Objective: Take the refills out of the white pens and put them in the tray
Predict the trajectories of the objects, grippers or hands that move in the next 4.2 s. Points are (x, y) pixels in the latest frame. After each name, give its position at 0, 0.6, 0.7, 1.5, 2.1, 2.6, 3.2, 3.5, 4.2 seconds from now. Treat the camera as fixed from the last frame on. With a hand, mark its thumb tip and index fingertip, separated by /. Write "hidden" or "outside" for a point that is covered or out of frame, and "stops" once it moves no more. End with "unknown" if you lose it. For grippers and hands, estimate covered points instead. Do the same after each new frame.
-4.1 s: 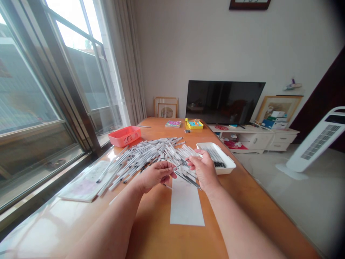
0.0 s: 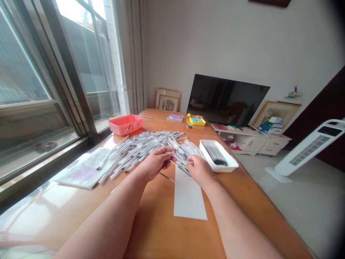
white pen: (186, 161) (195, 160) (195, 159) hidden hidden (179, 157) (185, 159) stops
left hand: (174, 153)/(175, 151) (170, 150)/(170, 148) (170, 149)/(170, 147) (157, 144)/(157, 140) (160, 145)/(161, 141) (178, 157)/(179, 156) (183, 159)/(181, 160) (183, 161)/(182, 161) (182, 162)/(182, 164)
right hand: (190, 163)/(188, 162) (199, 165)/(197, 163) (200, 165)/(197, 164) (162, 179)/(152, 174) (167, 172)/(159, 169) (187, 153)/(185, 152) (190, 154)/(188, 153) (187, 156)/(186, 155) (185, 159)/(185, 158)

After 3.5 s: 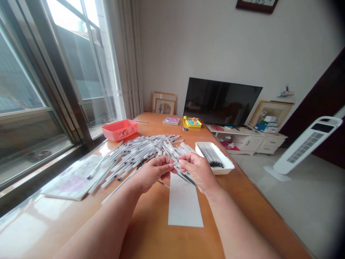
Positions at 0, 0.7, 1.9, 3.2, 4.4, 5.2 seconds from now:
left hand: (175, 166)/(175, 166) (175, 167)/(175, 169) (179, 172)/(177, 173) (178, 170)/(176, 178) (179, 174)/(174, 176) (180, 173)/(176, 178)
right hand: (180, 161)/(180, 160) (178, 164)/(179, 163) (179, 165)/(183, 173) (182, 162)/(186, 171) (185, 158)/(188, 169) (187, 157)/(189, 167)

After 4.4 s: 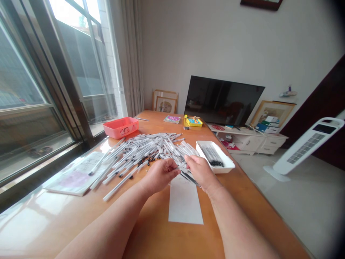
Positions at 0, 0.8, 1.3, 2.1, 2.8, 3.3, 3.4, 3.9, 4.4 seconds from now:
white pen: (183, 165) (184, 164) (183, 162) (203, 150) stops
thin black refill: hidden hidden hidden (180, 174) (180, 174) (174, 183) stops
left hand: (181, 172)/(176, 174) (181, 171)/(177, 176) (180, 168)/(176, 173) (152, 154)/(156, 151) (163, 165)/(170, 158) (162, 165)/(169, 163) stops
right hand: (186, 156)/(189, 167) (188, 155)/(190, 166) (187, 154)/(189, 165) (199, 148)/(199, 153) stops

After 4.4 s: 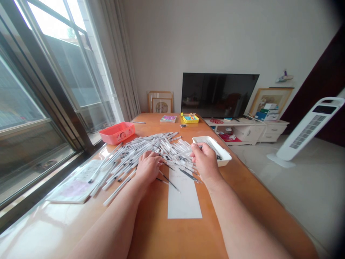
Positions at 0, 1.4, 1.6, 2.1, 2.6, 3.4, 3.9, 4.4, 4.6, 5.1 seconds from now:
white pen: (197, 145) (167, 157) (165, 159) (164, 159) (164, 159) (164, 157) (163, 158) (164, 156) (168, 156) (216, 142)
left hand: (160, 164)/(165, 163) (157, 149)/(161, 154) (159, 149)/(163, 153) (159, 151)/(163, 153) (158, 151)/(163, 153) (155, 149)/(159, 148) (158, 151)/(159, 150) (153, 148)/(153, 147) (153, 148)/(151, 145) (151, 148)/(148, 147)
right hand: (193, 143)/(193, 148) (172, 161)/(174, 161) (168, 164)/(167, 163) (168, 166)/(165, 165) (168, 166)/(165, 165) (171, 161)/(169, 161) (168, 164)/(165, 163) (175, 158)/(174, 157) (181, 153)/(181, 153) (223, 144)/(223, 144)

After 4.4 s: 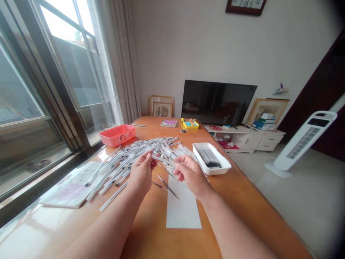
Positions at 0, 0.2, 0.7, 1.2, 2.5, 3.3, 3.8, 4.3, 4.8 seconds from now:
white pen: (164, 161) (169, 161) (217, 149) (214, 152) hidden hidden hidden hidden hidden
left hand: (154, 153)/(154, 152) (155, 152)/(152, 149) (152, 153)/(149, 151) (153, 153)/(151, 153) (147, 152)/(146, 151) (141, 152)/(139, 150) (145, 153)/(143, 151) (141, 153)/(141, 152) (136, 154)/(135, 153)
right hand: (176, 164)/(175, 163) (183, 160)/(182, 160) (224, 152)/(223, 152) (221, 156)/(218, 157) (187, 165)/(187, 166) (182, 168)/(183, 171) (182, 171)/(183, 173) (181, 167)/(180, 169) (166, 159)/(168, 160)

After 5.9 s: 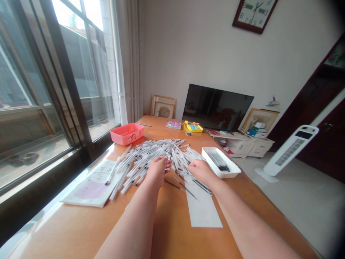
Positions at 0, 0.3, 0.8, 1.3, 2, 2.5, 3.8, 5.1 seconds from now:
white pen: hidden hidden hidden hidden hidden (171, 167) (191, 154) (164, 163)
left hand: (170, 157)/(169, 158) (178, 158)/(176, 160) (163, 150)/(161, 157) (162, 151)/(161, 154) (161, 153)/(161, 153) (161, 153)/(161, 153) (185, 165)/(188, 166) (165, 157)/(167, 153)
right hand: (189, 168)/(191, 172) (185, 170)/(188, 173) (191, 174)/(189, 174) (190, 171)/(185, 170) (178, 164)/(177, 166) (173, 164)/(174, 164) (196, 149)/(196, 147) (184, 168)/(181, 167)

